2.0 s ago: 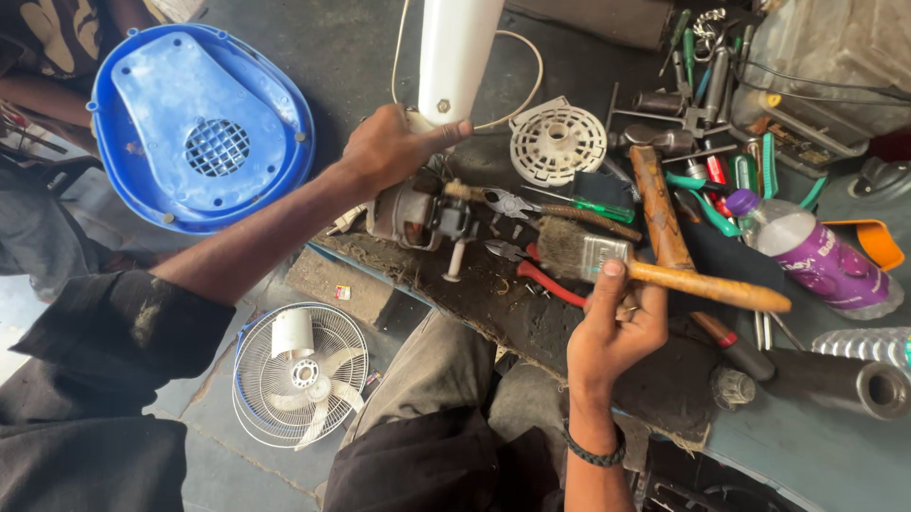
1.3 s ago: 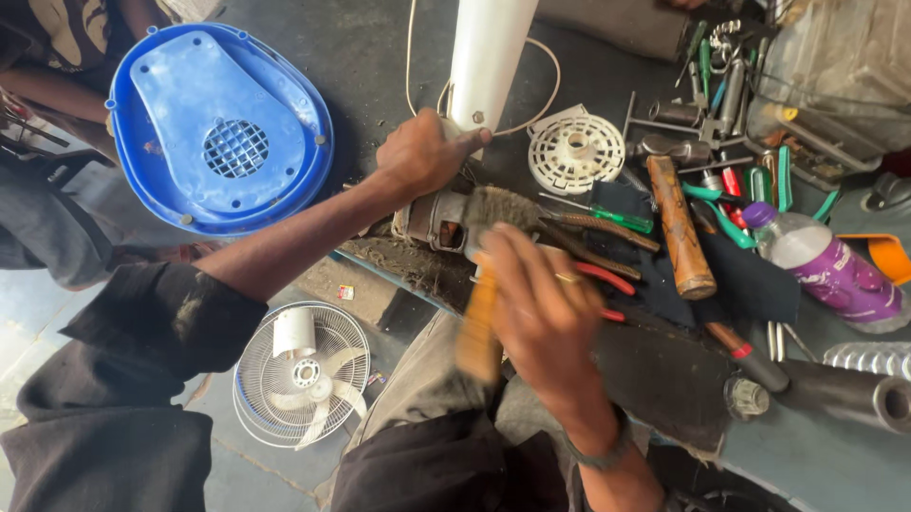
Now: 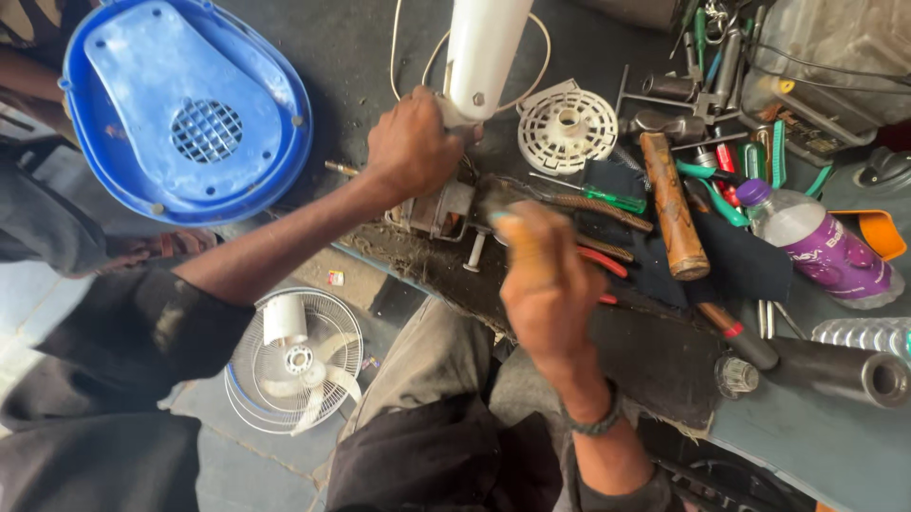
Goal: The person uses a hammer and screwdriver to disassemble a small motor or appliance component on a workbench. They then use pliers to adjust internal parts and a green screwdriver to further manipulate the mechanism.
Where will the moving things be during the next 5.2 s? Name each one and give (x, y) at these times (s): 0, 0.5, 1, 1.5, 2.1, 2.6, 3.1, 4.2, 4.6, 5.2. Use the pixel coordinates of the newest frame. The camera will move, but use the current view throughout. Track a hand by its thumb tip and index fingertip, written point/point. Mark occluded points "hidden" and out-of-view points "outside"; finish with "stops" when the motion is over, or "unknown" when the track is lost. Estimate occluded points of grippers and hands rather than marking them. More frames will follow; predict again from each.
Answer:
wooden-handled paintbrush: (524, 245) (591, 228) (642, 264) (627, 262) (629, 199) (593, 181) (644, 175) (364, 150) (433, 39) (416, 62)
fan motor on white stand: (441, 206) (439, 202) (438, 200) (437, 199) (447, 206) (445, 204) (437, 191) (437, 212) (436, 189) (438, 201)
left hand: (479, 130)/(432, 112) (483, 131)/(435, 118) (481, 136)/(437, 136) (476, 127)/(433, 128) (464, 79)/(446, 134) (455, 65)/(468, 109) (372, 101)/(385, 92) (342, 151)/(343, 101) (341, 153)/(335, 107) (345, 158)/(336, 111)
right hand: (551, 231)/(544, 222) (574, 218)/(573, 205) (594, 236)/(605, 222) (588, 243)/(601, 230) (568, 176)/(568, 167) (546, 190)/(552, 176) (556, 192)/(557, 173) (397, 162)/(370, 150) (420, 99)/(410, 89) (411, 116)/(393, 98)

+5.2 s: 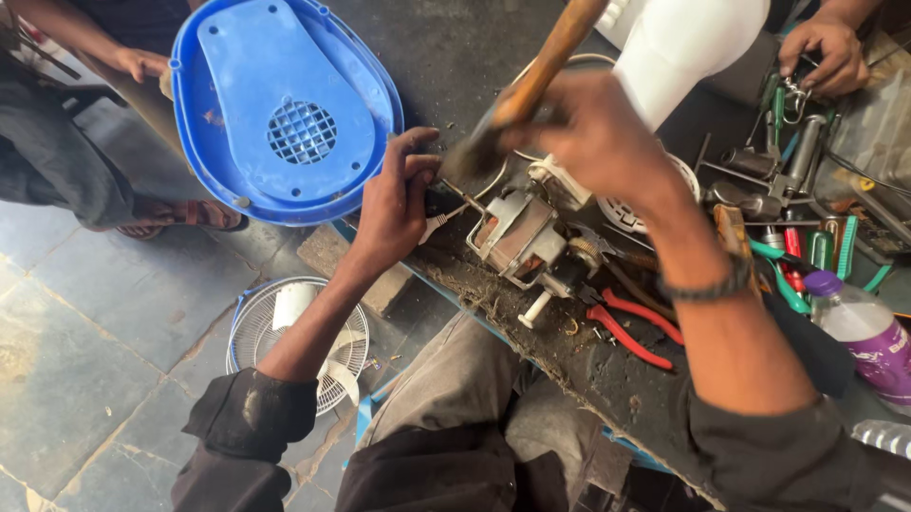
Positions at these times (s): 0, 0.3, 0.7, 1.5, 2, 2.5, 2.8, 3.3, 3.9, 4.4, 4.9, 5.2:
wooden-handled paintbrush: (524, 94) (488, 126) (487, 133) (547, 113) (631, 139) (704, 167) (657, 128) (675, 68) (507, 72) (584, 93) (595, 63) (555, 72)
fan motor on white stand: (521, 236) (517, 237) (515, 234) (522, 226) (526, 235) (565, 267) (560, 262) (551, 260) (567, 261) (555, 257) (515, 220) (501, 216)
left hand: (420, 169)/(426, 124) (418, 168)/(422, 125) (418, 166)/(429, 132) (447, 187)/(458, 167) (460, 183)/(467, 169) (534, 170)/(570, 139) (522, 164)/(549, 87) (509, 166)/(518, 91) (551, 177)/(543, 154) (501, 156)/(502, 146) (424, 146)/(421, 136) (416, 154)/(424, 139)
right hand: (506, 145)/(491, 124) (485, 154)/(467, 133) (501, 163)/(486, 141) (538, 138)/(523, 115) (609, 163)/(603, 149) (619, 218)/(595, 186) (617, 167)/(612, 144) (631, 121)/(633, 97) (525, 117)/(522, 109) (569, 125)/(567, 101) (559, 108)/(548, 73) (549, 107)/(547, 75)

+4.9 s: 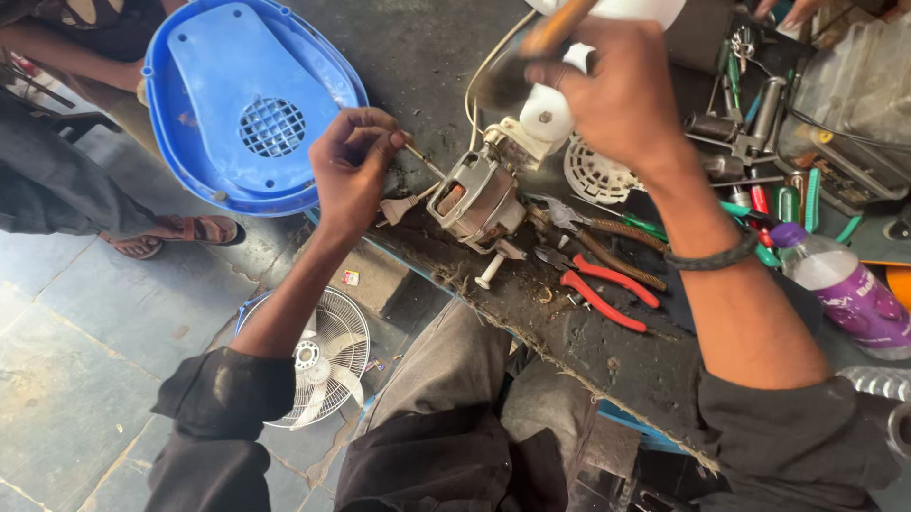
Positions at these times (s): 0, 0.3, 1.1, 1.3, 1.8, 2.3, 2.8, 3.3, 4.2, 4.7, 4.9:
wooden-handled paintbrush: (541, 43) (507, 56) (703, 267) (685, 271) (679, 286) (724, 227) (714, 221) stops
left hand: (394, 138)/(389, 129) (388, 147)/(394, 132) (403, 156)/(407, 144) (399, 154)/(407, 143) (455, 189)/(455, 170) (468, 226)/(459, 176) (470, 221)/(466, 172) (465, 217)/(462, 168) (464, 226)/(458, 171) (459, 225)/(453, 172) (459, 227)/(451, 171)
right hand: (506, 85)/(491, 52) (500, 86)/(494, 56) (734, 276)/(756, 263) (721, 309)/(738, 307) (643, 344)/(679, 320) (652, 299)/(671, 274) (768, 357)/(773, 349) (850, 305)/(857, 296) (742, 200)/(779, 157) (743, 185)/(809, 154) unknown

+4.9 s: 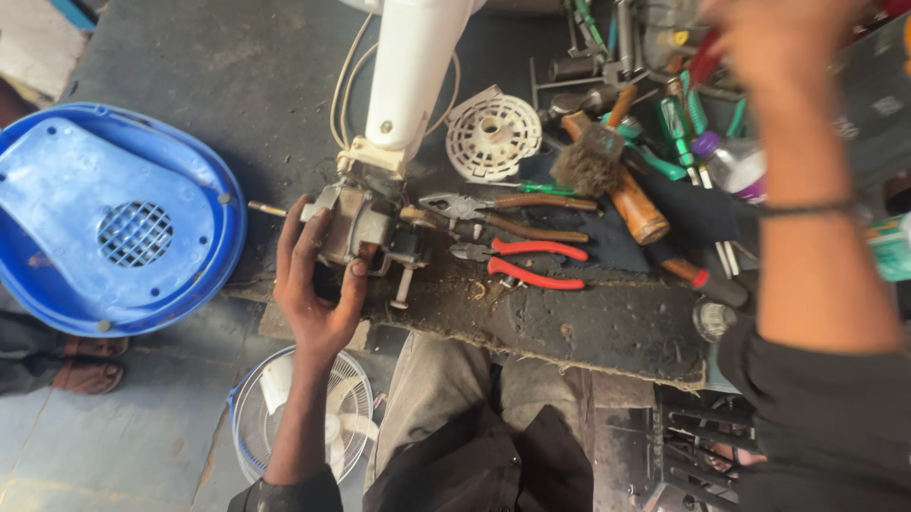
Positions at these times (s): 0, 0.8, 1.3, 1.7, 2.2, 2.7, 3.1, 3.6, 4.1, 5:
fan motor on white stand: (359, 222) (359, 225) (364, 228) (364, 233) (365, 228) (370, 233) (385, 234) (383, 228) (385, 236) (378, 231)
left hand: (358, 260)/(323, 212) (354, 271)/(313, 249) (353, 273)/(315, 254) (356, 275)/(319, 268) (352, 275)/(318, 281) (312, 223)/(318, 201) (340, 200)/(372, 193) (336, 203)/(368, 197) (334, 203)/(363, 196) (329, 222)/(357, 201)

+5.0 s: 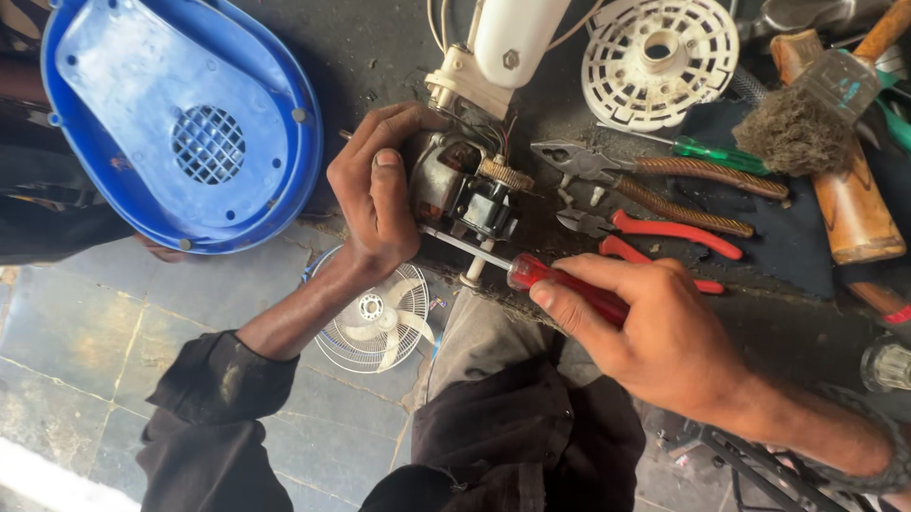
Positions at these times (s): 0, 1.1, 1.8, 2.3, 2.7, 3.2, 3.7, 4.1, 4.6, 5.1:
fan motor on white stand: (453, 171) (466, 163) (571, 90) (571, 90) (571, 90) (571, 90) (571, 90) (419, 173) stops
red-handled screwdriver: (527, 272) (628, 214) (627, 230) (634, 243) (639, 240) (634, 232) stops
long black-and-amber screwdriver: hidden hidden hidden hidden outside (799, 188) (574, 273) (568, 310) (569, 298) (568, 297)
left hand: (390, 153)/(432, 121) (410, 122)/(431, 96) (750, 125)/(772, 86) (805, 123)/(847, 110) (863, 60)/(903, 25) (644, 308)/(638, 259) (447, 291)/(436, 266) (414, 221)/(360, 139) (420, 219)/(377, 153) (421, 219)/(377, 149)
right hand: (544, 299)/(544, 282) (671, 262)/(701, 226) (693, 272)/(732, 255) (734, 280)/(762, 272) (747, 276)/(773, 270) (725, 341)/(766, 298) (593, 325)/(586, 270) (609, 351)/(595, 298) (622, 333)/(590, 294) (628, 329)/(592, 292)

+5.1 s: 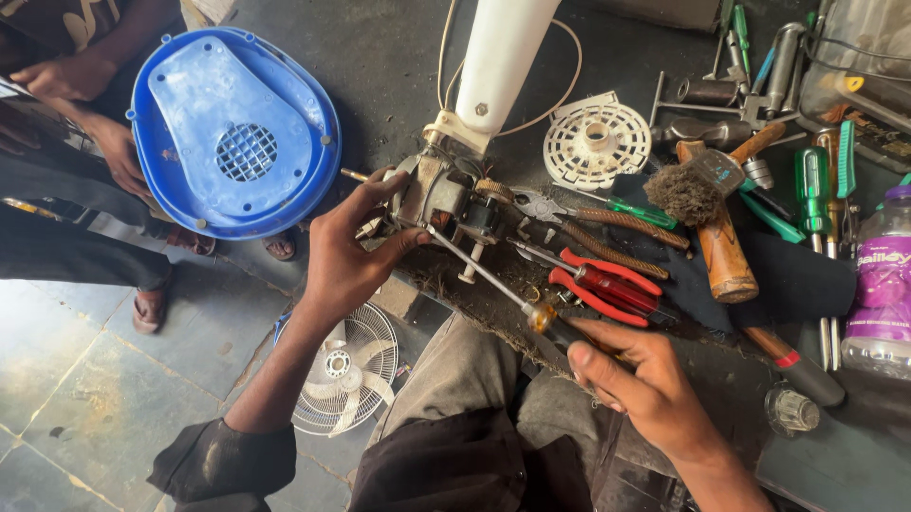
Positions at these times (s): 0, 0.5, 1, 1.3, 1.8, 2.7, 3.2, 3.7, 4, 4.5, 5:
fan motor on white stand: (438, 192) (447, 189) (458, 194) (453, 201) (454, 206) (457, 206) (453, 203) (456, 206) (458, 205) (462, 206) (473, 202)
long black-and-amber screwdriver: (535, 314) (547, 297) (530, 296) (569, 291) (558, 298) (556, 304) stops
left hand: (426, 236)/(403, 179) (416, 157)/(423, 145) (420, 142)/(449, 150) (420, 157)/(451, 157) (419, 163)/(454, 163) (416, 161)/(452, 164) (412, 162)/(450, 167) (415, 161)/(451, 165) (415, 165)/(451, 165) (422, 172)/(452, 165) (424, 172)/(454, 165)
right hand: (581, 349)/(555, 323) (595, 325)/(566, 304) (577, 315)/(554, 294) (620, 312)/(595, 287) (607, 314)/(585, 291) (604, 322)/(586, 299) (598, 329)/(578, 305) (588, 330)/(572, 298) (584, 318)/(560, 300) (567, 332)/(559, 297) (557, 338)/(558, 298)

